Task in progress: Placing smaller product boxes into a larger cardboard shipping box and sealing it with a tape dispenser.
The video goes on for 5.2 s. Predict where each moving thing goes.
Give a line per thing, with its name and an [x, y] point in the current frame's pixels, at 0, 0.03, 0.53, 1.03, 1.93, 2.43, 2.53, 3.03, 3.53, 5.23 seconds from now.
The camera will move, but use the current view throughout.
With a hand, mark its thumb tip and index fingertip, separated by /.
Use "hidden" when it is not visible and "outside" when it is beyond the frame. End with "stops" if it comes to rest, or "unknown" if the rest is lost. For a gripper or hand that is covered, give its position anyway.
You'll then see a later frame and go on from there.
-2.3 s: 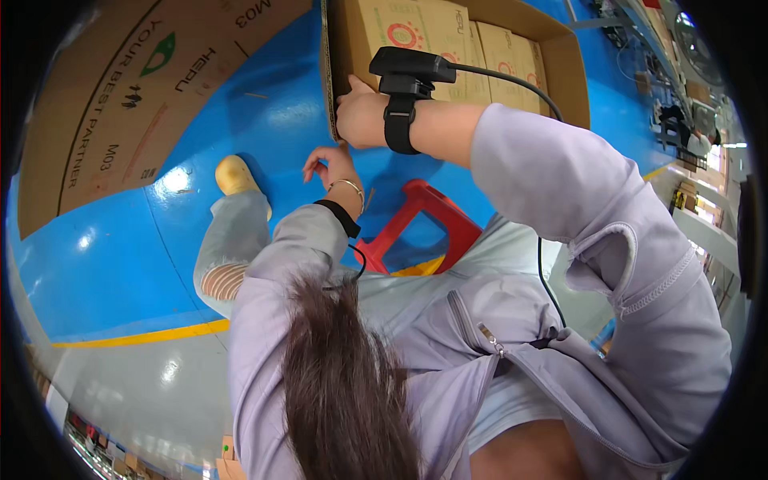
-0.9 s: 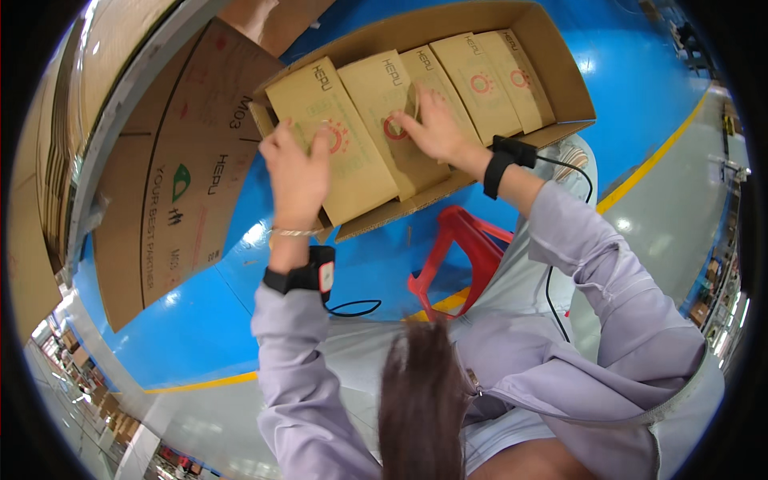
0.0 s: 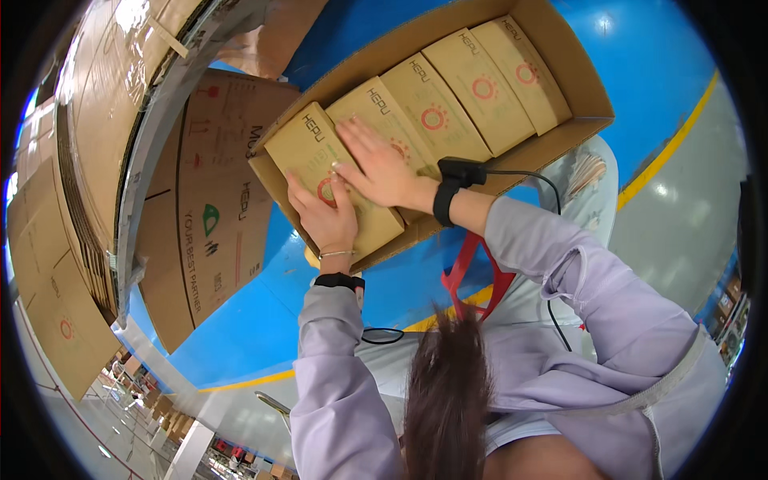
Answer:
small HEPU product box: [332, 180] [333, 181] [342, 187] [341, 186] [349, 179] [341, 185] stops
small HEPU product box: [382, 138] [382, 139] [379, 150] [376, 146] [378, 141] [387, 143] [386, 157] stops
left hand: [336, 177]/[290, 170] [336, 177]/[291, 171] [345, 163]/[301, 150] [352, 158]/[317, 140] [364, 152]/[334, 135] [379, 294]/[378, 281] outside/[356, 477] unknown
right hand: [343, 165]/[346, 124] [339, 172]/[340, 131] [362, 155]/[361, 118] [361, 136]/[355, 111] [369, 135]/[362, 110] [371, 135]/[364, 109] [380, 148]/[374, 122] [440, 209]/[434, 198] [442, 208]/[434, 200] unknown

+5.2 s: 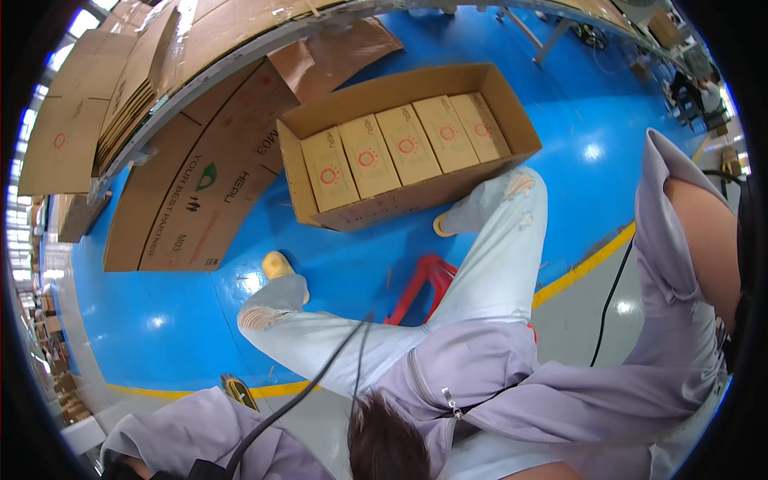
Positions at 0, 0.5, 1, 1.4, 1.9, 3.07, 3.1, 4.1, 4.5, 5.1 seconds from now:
large cardboard shipping box: [407, 146] [407, 146] [407, 146] [376, 148] [408, 148] [417, 142] stops
small HEPU product box: [368, 156] [368, 156] [368, 156] [368, 156] [368, 156] [368, 156] [368, 156] [364, 166] [363, 166] [405, 151]
red plastic stool: [422, 288] [422, 288] [422, 288] [402, 295] [427, 284] [416, 224] stops

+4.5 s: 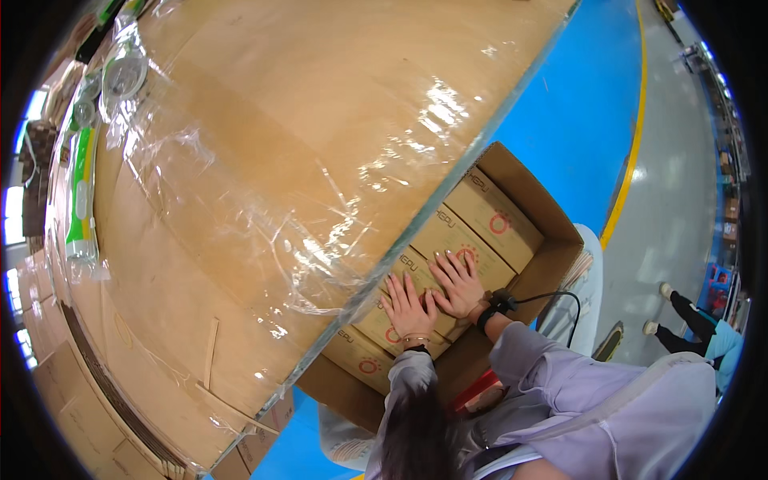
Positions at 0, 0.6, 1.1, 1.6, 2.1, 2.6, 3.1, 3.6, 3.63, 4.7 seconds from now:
large cardboard shipping box: [444, 286] [444, 286] [427, 296] [425, 287] [429, 284] [431, 276] [431, 279] [429, 285] [428, 285] [423, 280]
small HEPU product box: [389, 326] [422, 289] stops
left hand: [427, 292]/[404, 273] [426, 288]/[405, 268] [320, 379]/[303, 370] [349, 364]/[314, 351] [385, 310]/[342, 314] [403, 320]/[339, 319] unknown
right hand: [434, 292]/[432, 262] [418, 256]/[420, 226] [516, 174]/[528, 155] [517, 186]/[508, 163] [510, 186]/[502, 156] [538, 233]/[531, 215] [522, 275]/[522, 210] [503, 261]/[477, 216] [498, 259]/[473, 217] [456, 239]/[447, 203]

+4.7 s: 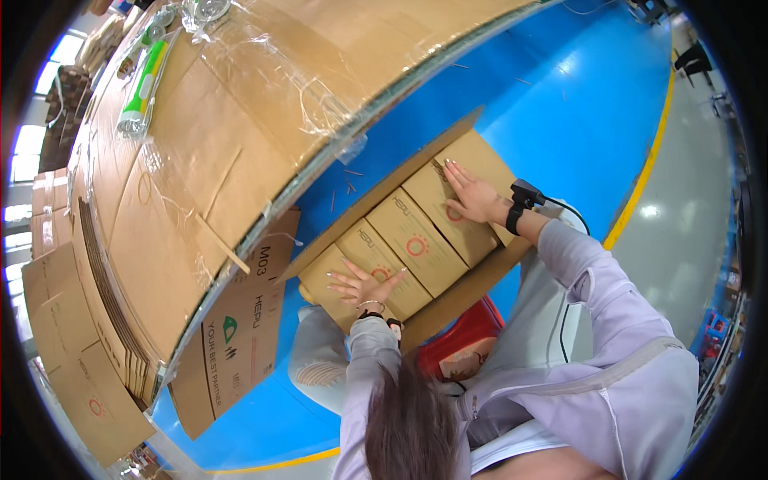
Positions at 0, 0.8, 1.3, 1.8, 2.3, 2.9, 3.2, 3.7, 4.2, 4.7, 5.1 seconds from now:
large cardboard shipping box: [415, 240] [407, 238] [412, 246] [420, 235] [402, 244] [406, 252] [414, 254] [411, 253] [416, 243] [422, 234] [429, 229]
left hand: [403, 273]/[339, 261] [408, 348]/[383, 301] [382, 314]/[344, 278] [402, 288]/[372, 271] [402, 288]/[382, 272] [406, 285]/[378, 271] [411, 284]/[383, 278] [406, 281]/[368, 286] [430, 277]/[382, 232] [412, 286]/[368, 243] [415, 284]/[369, 240]
right hand: [449, 203]/[445, 168] [471, 242]/[485, 193] [481, 223]/[510, 199] [459, 210]/[480, 183] [395, 186]/[384, 181] [376, 210]/[388, 203] [403, 233]/[394, 205] [410, 226]/[396, 204] [420, 209]/[409, 183] [492, 162]/[487, 178] [489, 162]/[484, 164]

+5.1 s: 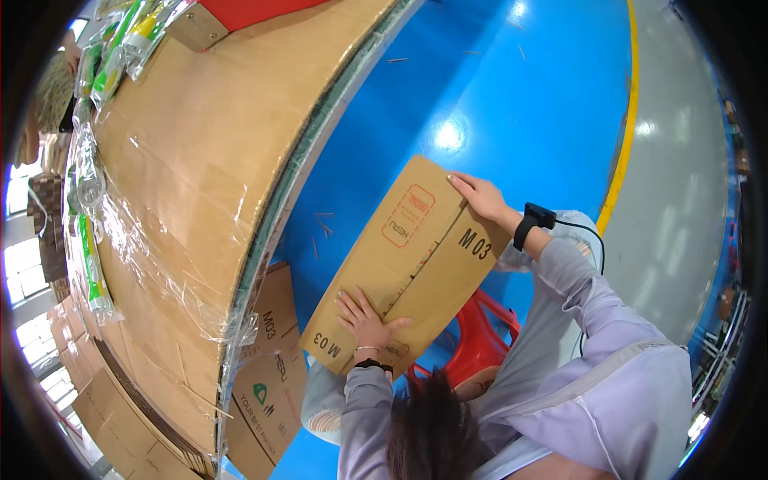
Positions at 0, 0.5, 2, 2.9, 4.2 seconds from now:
large cardboard shipping box: [408, 266] [395, 279] [444, 297] [434, 320] [395, 289]
left hand: [409, 320]/[353, 290] [332, 360]/[327, 359] [351, 354]/[367, 339] [293, 359]/[302, 351] [361, 326]/[328, 322]
right hand: [454, 178]/[452, 174] [457, 176]/[447, 164] [498, 150]/[501, 158] [495, 161]/[497, 170] [417, 247]/[412, 218]

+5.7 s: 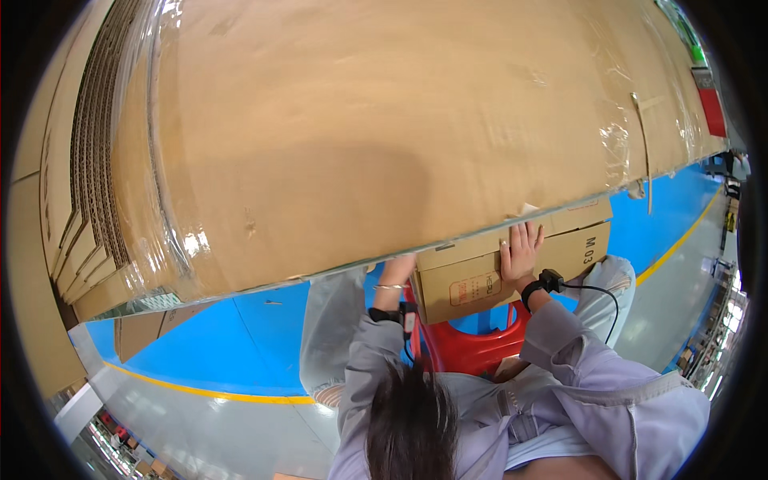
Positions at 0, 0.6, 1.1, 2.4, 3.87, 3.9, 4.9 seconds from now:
large cardboard shipping box: [510, 260] [542, 232] [550, 230] [564, 237] [595, 233] stops
left hand: [418, 240]/[412, 227] [524, 242]/[518, 215] [525, 248]/[519, 215] [559, 252]/[564, 188] [578, 244]/[601, 216] stops
right hand: [503, 243]/[515, 214] [529, 239]/[537, 212] [557, 212]/[563, 191] [572, 271]/[570, 270] [599, 249]/[599, 251] stops

